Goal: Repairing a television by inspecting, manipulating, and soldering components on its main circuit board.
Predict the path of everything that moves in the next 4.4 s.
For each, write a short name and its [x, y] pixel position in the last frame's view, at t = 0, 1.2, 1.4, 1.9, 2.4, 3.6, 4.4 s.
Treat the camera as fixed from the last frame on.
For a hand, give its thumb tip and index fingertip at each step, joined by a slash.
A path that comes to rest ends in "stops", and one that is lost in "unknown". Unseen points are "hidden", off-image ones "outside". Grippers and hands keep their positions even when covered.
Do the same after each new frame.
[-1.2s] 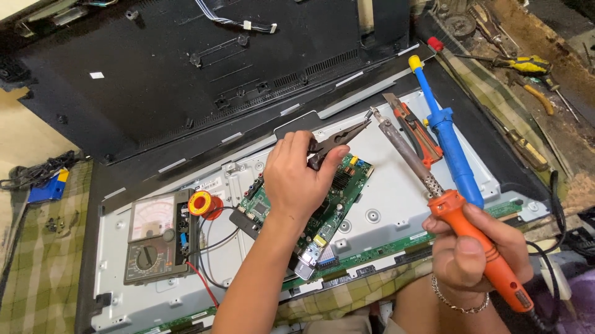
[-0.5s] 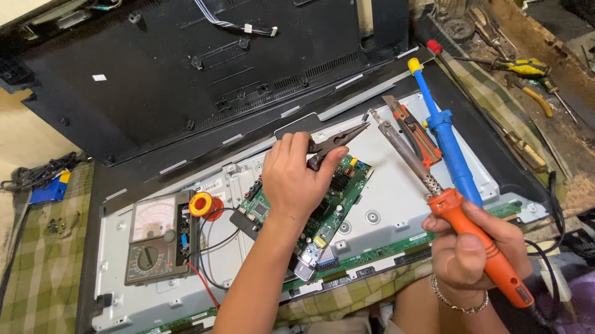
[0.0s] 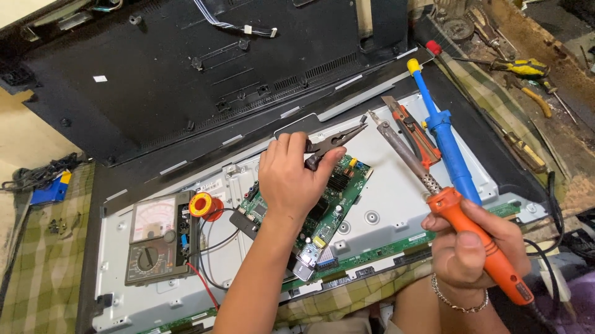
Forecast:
orange soldering iron: [448, 204] [447, 202] [448, 200] [448, 202] [442, 202] outside [454, 24]
dark needle-nose pliers: [323, 148] [321, 149] [322, 148] [320, 147] [321, 148] [320, 152] [310, 148]
small bent metal piece: [363, 120] [362, 120] [363, 119] [363, 114] [364, 115] [361, 129] [297, 82]
left hand: [341, 153]/[307, 148] [340, 152]/[307, 149] [340, 152]/[308, 150] [338, 151]/[307, 149] [340, 152]/[309, 149] [335, 160]/[312, 151] [290, 161]/[313, 163]
right hand: [471, 233]/[471, 207] [473, 226]/[470, 204] [474, 226]/[471, 202] [470, 229]/[471, 202] [459, 227]/[462, 203] outside [344, 216]/[328, 172]

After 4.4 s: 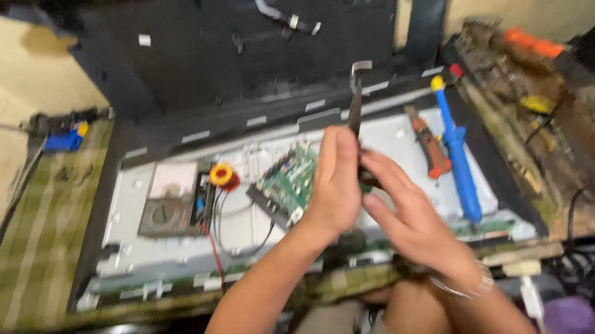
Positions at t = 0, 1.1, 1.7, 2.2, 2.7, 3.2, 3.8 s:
dark needle-nose pliers: [354, 128] [339, 227] [345, 213] [342, 214] [343, 218] [344, 221] [352, 212]
small bent metal piece: [359, 67] [307, 202] [305, 180] [309, 180] [316, 189] [314, 191] hidden
left hand: [341, 134]/[352, 143] [279, 223]/[272, 216] [291, 184]/[290, 180] [298, 181]/[295, 178] [306, 189]/[308, 187] [307, 191]/[307, 188] [264, 181]/[265, 177]
right hand: [373, 194]/[363, 153] [346, 257]/[342, 237] [359, 240]/[344, 240] [358, 240]/[349, 247] [364, 243]/[356, 255] [367, 245]/[361, 257] [368, 231]/[362, 233]

